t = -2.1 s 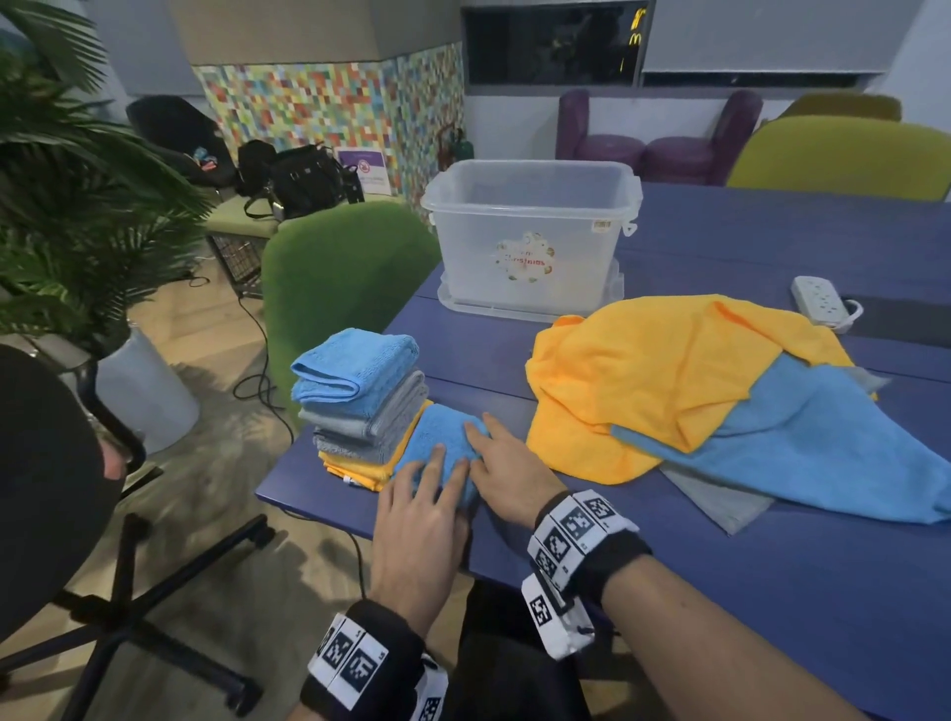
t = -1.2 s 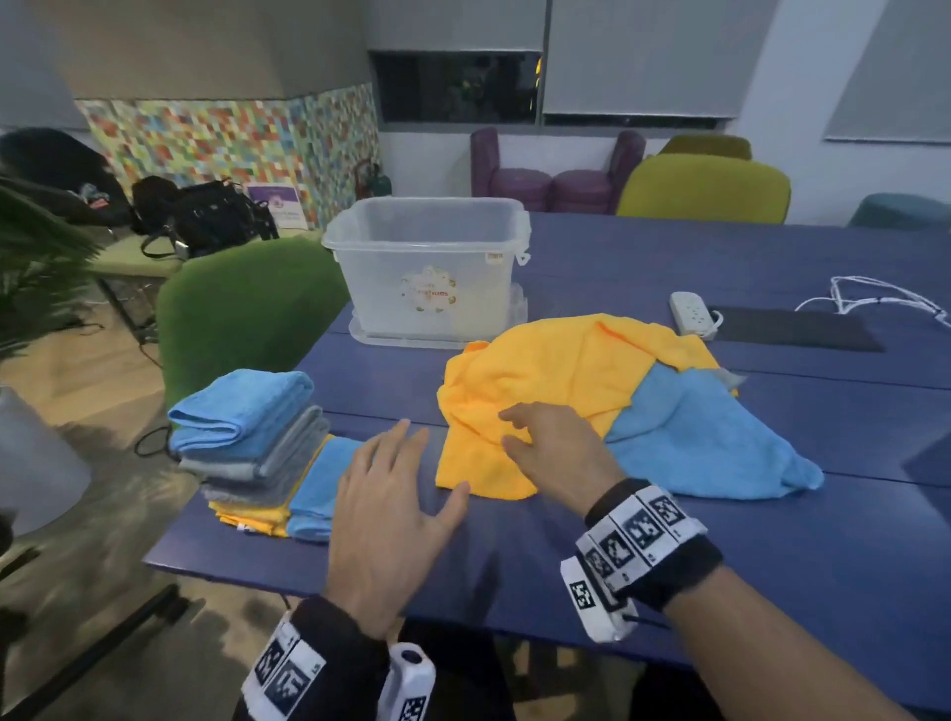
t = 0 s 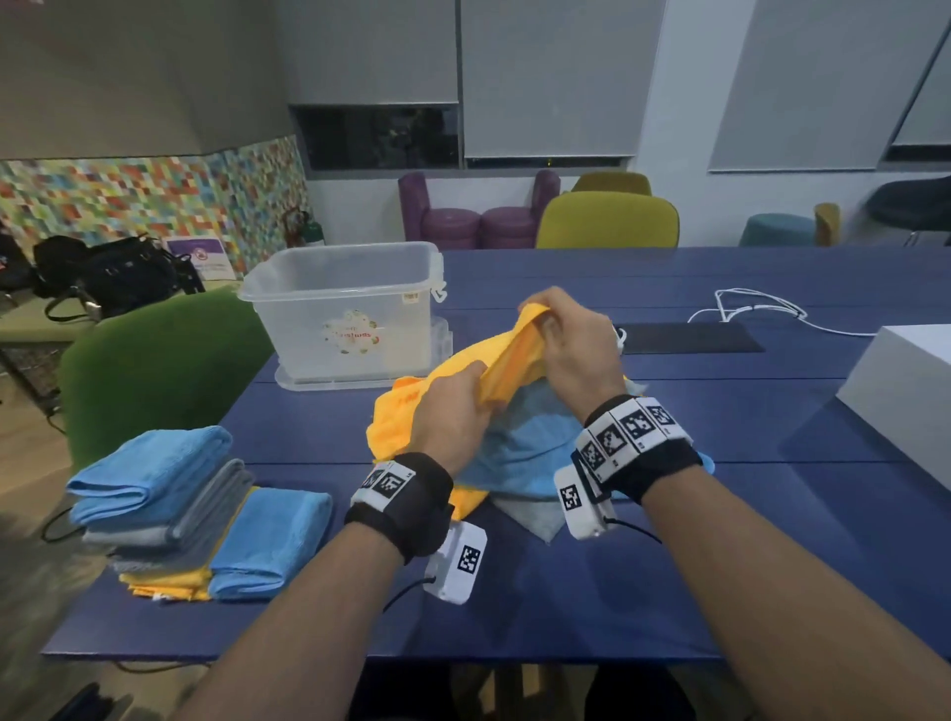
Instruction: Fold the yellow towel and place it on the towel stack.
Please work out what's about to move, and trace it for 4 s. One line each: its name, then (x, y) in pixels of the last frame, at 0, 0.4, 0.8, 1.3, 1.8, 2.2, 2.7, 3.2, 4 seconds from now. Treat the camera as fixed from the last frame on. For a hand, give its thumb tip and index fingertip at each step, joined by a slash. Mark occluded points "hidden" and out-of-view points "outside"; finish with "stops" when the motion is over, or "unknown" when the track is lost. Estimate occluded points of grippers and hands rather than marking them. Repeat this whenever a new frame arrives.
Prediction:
yellow towel: (498, 364) (526, 367) (517, 347) (501, 402) (501, 421) (507, 426) (502, 432) (508, 450) (498, 433)
left hand: (502, 399)/(484, 399) (408, 357)/(399, 370) (359, 294)/(352, 298) (367, 311)/(346, 324) (372, 330)/(373, 342) (372, 354)/(366, 344) (373, 321)/(370, 324) (498, 322)/(505, 343) (501, 312)/(485, 305)
right hand: (547, 317)/(522, 314) (626, 284)/(603, 279) (690, 235)/(694, 246) (644, 280)/(658, 293) (639, 326)/(649, 340) (656, 328)/(663, 337) (624, 325)/(626, 343) (514, 326)/(512, 347) (500, 306)/(499, 306)

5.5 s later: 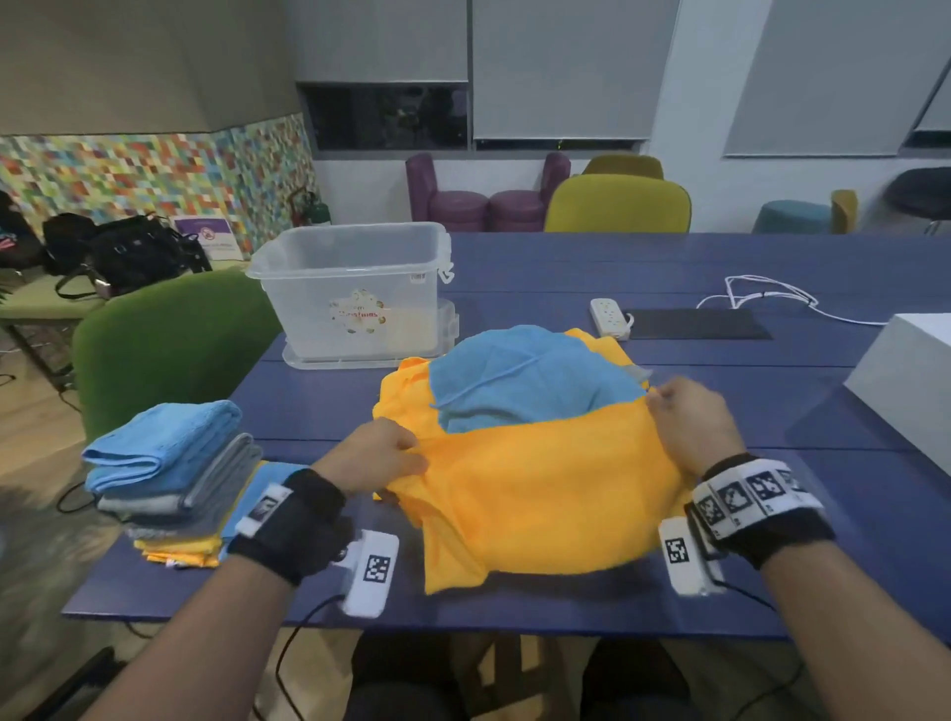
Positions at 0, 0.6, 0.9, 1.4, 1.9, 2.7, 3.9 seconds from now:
yellow towel: (538, 494) (555, 511) (549, 513) (540, 524) (540, 522) (538, 539) (538, 550)
left hand: (422, 463)/(398, 472) (508, 564)/(467, 562) (485, 564)/(466, 555) (392, 546)/(396, 560) (395, 529)/(404, 528) (474, 609)/(443, 541) (388, 568)/(400, 561)
right hand: (657, 393)/(660, 409) (641, 526)/(677, 477) (655, 543)/(678, 481) (680, 538)/(699, 487) (680, 539)/(700, 490) (638, 545)/(667, 509) (712, 581)/(713, 584)

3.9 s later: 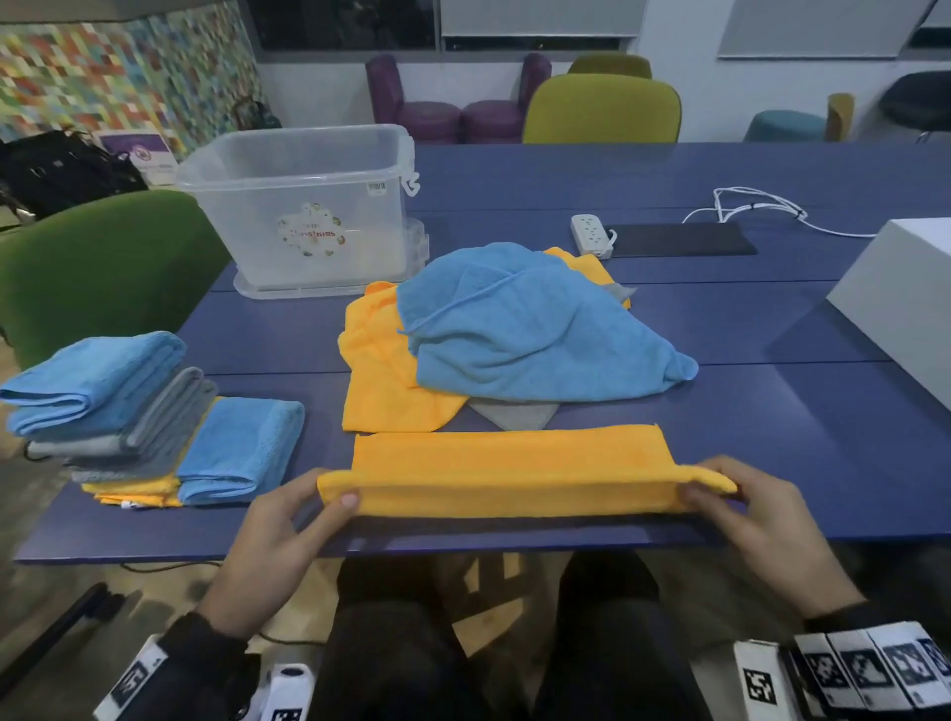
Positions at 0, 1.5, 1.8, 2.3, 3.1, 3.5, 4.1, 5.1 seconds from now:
yellow towel: (513, 473) (509, 475) (509, 475) (509, 475) (557, 469) (604, 465) (564, 468) (587, 470)
left hand: (357, 498)/(370, 491) (483, 469)/(473, 431) (445, 474)/(414, 437) (387, 478)/(326, 507) (417, 435)/(395, 391) (545, 417)/(513, 375) (522, 452)/(521, 424) (559, 483)/(547, 435)
right hand: (687, 493)/(688, 496) (501, 474)/(492, 433) (580, 468)/(578, 421) (505, 478)/(507, 424) (465, 496)/(462, 449) (538, 411)/(503, 442) (546, 446)/(535, 453) (633, 460)/(668, 482)

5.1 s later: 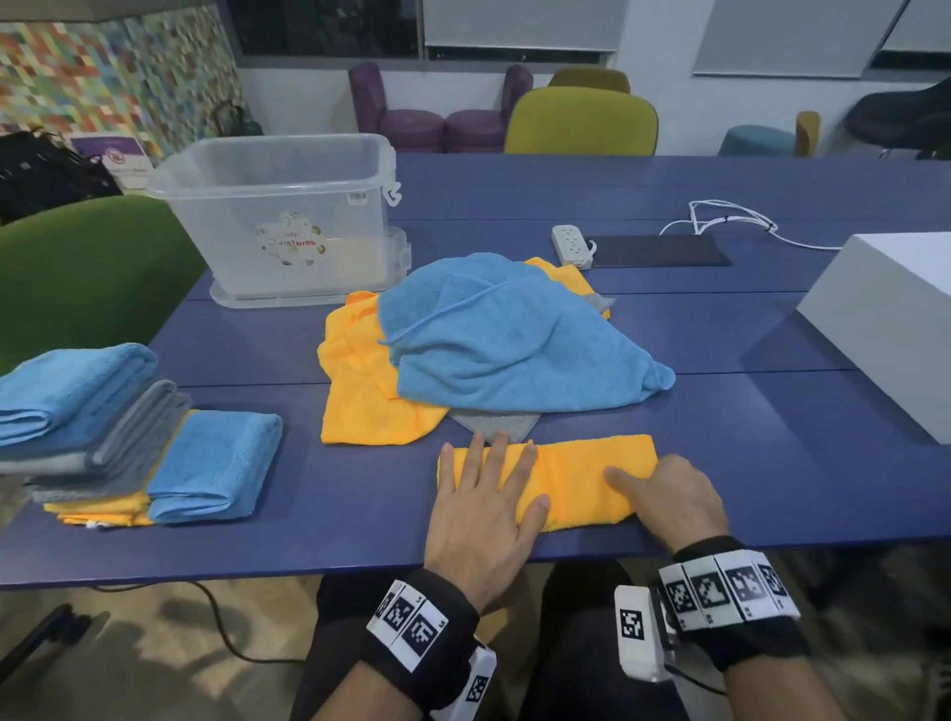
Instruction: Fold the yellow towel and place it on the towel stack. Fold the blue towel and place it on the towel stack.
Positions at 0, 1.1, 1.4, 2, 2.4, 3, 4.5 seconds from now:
yellow towel: (568, 482) (480, 483) (481, 478) (377, 477) (52, 453) (109, 443) (136, 444)
blue towel: (508, 337) (508, 337) (508, 337) (508, 337) (508, 337) (508, 337) (522, 323)
left hand: (540, 495)/(528, 446) (441, 447)/(446, 479) (478, 484)/(453, 505) (395, 486)/(350, 462) (188, 454)/(176, 429) (215, 463)/(168, 454) (394, 341)/(364, 302)
right hand: (612, 470)/(646, 492) (470, 481)/(459, 444) (464, 492)/(454, 453) (441, 439)/(457, 407) (220, 388)/(213, 377) (237, 414)/(223, 395) (442, 327)/(427, 295)

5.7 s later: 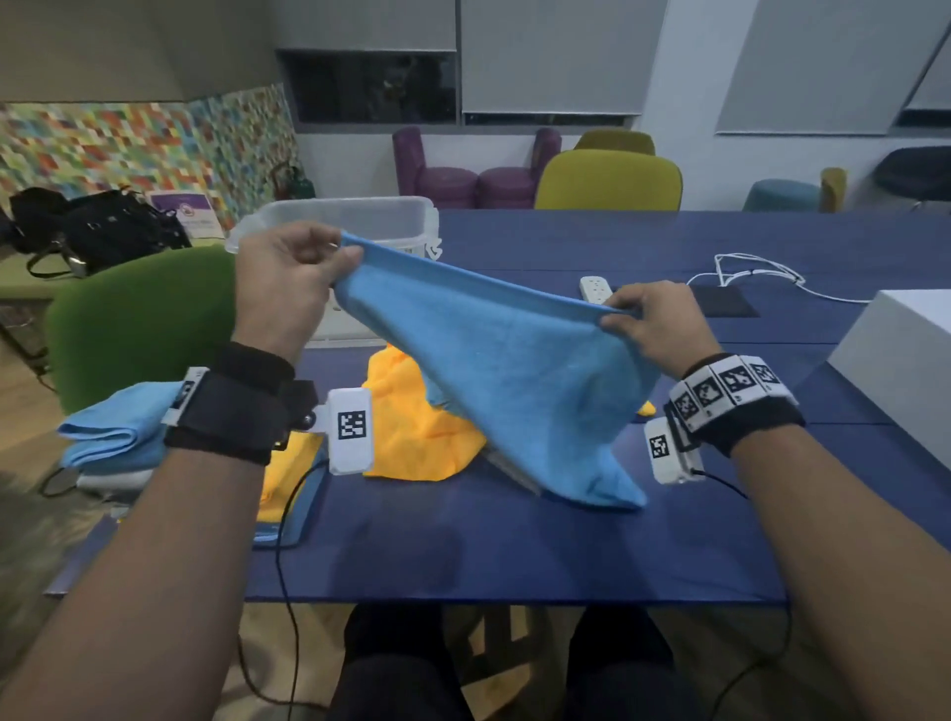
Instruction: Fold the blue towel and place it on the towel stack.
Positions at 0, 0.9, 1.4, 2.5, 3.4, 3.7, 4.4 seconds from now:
blue towel: (520, 372) (494, 426) (504, 435) (500, 430) (542, 376) (546, 407) (543, 485)
left hand: (357, 253)/(347, 246) (385, 349)/(379, 353) (484, 341)/(478, 377) (478, 347)/(467, 336) (444, 443)/(437, 461) (415, 442)/(407, 466) (456, 487)/(436, 514)
right hand: (602, 321)/(603, 318) (626, 341)/(615, 346) (509, 340)/(522, 348) (491, 319)/(497, 324) (596, 224)/(597, 236) (660, 280)/(662, 292) (631, 454)/(646, 458)

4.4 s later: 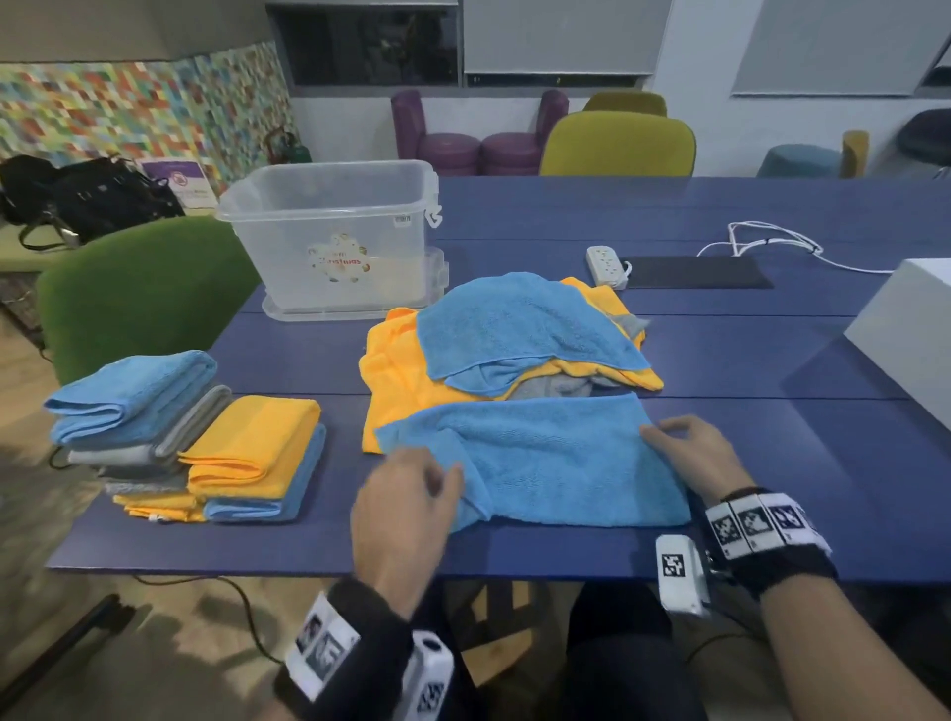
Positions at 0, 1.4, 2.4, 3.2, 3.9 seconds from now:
blue towel: (547, 461) (536, 484) (547, 490) (534, 491) (527, 491)
left hand: (458, 463)/(437, 490) (405, 516)/(379, 523) (414, 491)/(422, 432) (375, 498)/(380, 480) (462, 587)/(473, 493)
right hand: (638, 429)/(654, 433) (688, 508)/(697, 467) (693, 515)/(694, 478) (683, 517)/(696, 474) (562, 600)/(552, 498)

